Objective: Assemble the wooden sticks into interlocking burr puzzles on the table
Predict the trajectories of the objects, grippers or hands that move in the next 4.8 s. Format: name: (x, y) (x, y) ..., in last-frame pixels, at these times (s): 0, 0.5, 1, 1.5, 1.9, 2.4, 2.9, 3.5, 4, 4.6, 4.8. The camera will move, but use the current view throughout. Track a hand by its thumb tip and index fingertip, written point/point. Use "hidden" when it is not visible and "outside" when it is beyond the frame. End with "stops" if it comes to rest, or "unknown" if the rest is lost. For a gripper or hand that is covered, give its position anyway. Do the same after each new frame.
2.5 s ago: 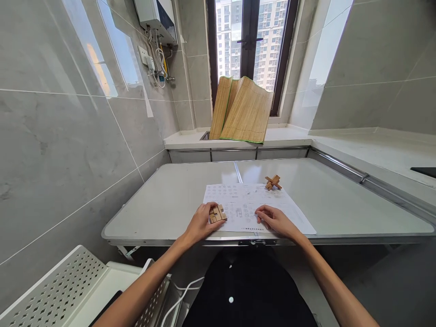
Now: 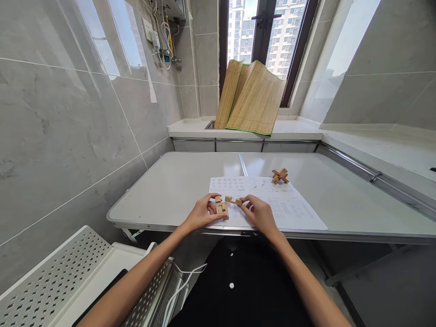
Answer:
notched wooden stick: (225, 211) (226, 212) (230, 205) (232, 201) (236, 197) (240, 196) (247, 196) (243, 203) (241, 204) (231, 209) (230, 211)
left hand: (228, 217)/(221, 198) (223, 207)/(214, 193) (223, 208)/(214, 194) (224, 211)/(216, 195) (227, 217)/(219, 198) (227, 217)/(220, 198) (227, 217)/(219, 198) (227, 217)/(220, 198) (228, 218)/(222, 198) (226, 214)/(217, 196) (227, 214)/(217, 196)
right hand: (241, 204)/(241, 204) (236, 208)/(236, 202) (227, 211)/(226, 199) (233, 210)/(232, 190) (246, 196)/(233, 190) (250, 190)/(234, 195) (253, 187)/(247, 205) (244, 193)/(237, 205) (242, 194)/(233, 203) (228, 209)/(229, 208) (234, 204)/(234, 198)

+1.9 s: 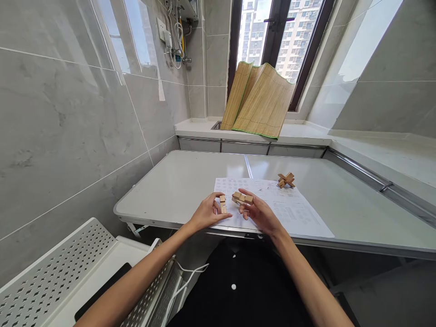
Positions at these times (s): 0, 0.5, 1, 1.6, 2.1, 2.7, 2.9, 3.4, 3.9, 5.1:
notched wooden stick: hidden hidden (236, 199) (236, 199) (236, 199) (236, 199) (236, 199) (240, 198) (229, 206) hidden
notched wooden stick: (243, 198) (247, 197) (253, 197) (249, 204) (248, 205) (237, 209) (235, 211) (237, 210) hidden (237, 208)
right hand: (252, 197)/(239, 191) (257, 192)/(240, 195) (260, 189)/(253, 206) (250, 194)/(243, 206) (248, 195)/(238, 204) (233, 210)/(234, 209) (240, 204)/(239, 199) (245, 199)/(243, 198) (235, 210)/(234, 206) (241, 202)/(240, 202)

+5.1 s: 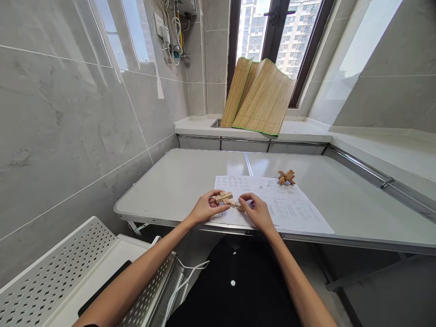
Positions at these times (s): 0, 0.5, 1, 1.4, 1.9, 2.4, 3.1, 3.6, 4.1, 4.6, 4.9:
bunch of wooden burr puzzle sticks: (223, 198) (222, 197) (224, 198) (227, 203) (228, 205) (228, 207) (228, 205) (229, 208) (228, 206) (228, 206) (226, 203)
left hand: (229, 208)/(225, 193) (228, 207)/(223, 192) (230, 211)/(224, 192) (230, 215)/(228, 196) (232, 219)/(231, 199) (233, 220)/(230, 201) (233, 218)/(230, 198) (227, 203)/(230, 201) (234, 221)/(235, 199) (233, 219)/(233, 199) (231, 215)/(232, 196)
right hand: (240, 200)/(240, 200) (236, 203)/(237, 204) (237, 202)/(233, 201) (234, 205)/(237, 206) (234, 206)/(236, 206) (234, 207)/(237, 208) (234, 207)/(237, 208) (231, 211)/(236, 212) (235, 207)/(238, 209) (239, 203)/(236, 203) (234, 206)/(233, 204)

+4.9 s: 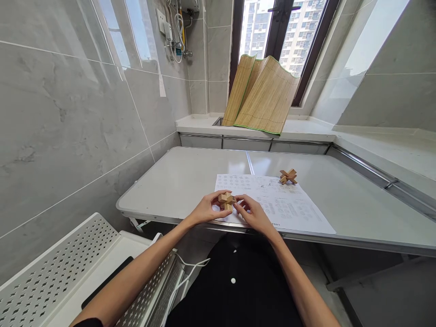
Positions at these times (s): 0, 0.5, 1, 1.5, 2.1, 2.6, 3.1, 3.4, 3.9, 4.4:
bunch of wooden burr puzzle sticks: (227, 201) (229, 204) (230, 204) (229, 203) (229, 203) (229, 203) (229, 204) (229, 203) (285, 180) (293, 186)
left hand: (232, 213)/(233, 194) (232, 217)/(235, 195) (232, 216)/(236, 196) (232, 216)/(234, 194) (232, 210)/(233, 194) (232, 208)/(233, 195) (233, 207)/(234, 196) (231, 206)/(232, 195) stops
right hand: (236, 204)/(234, 202) (238, 203)/(240, 211) (238, 203)/(241, 212) (238, 202)/(241, 212) (238, 203)/(240, 213) (238, 203)/(240, 213) (238, 203)/(240, 213) (237, 201)/(239, 211) (291, 183)/(288, 194) (296, 187)/(297, 200)

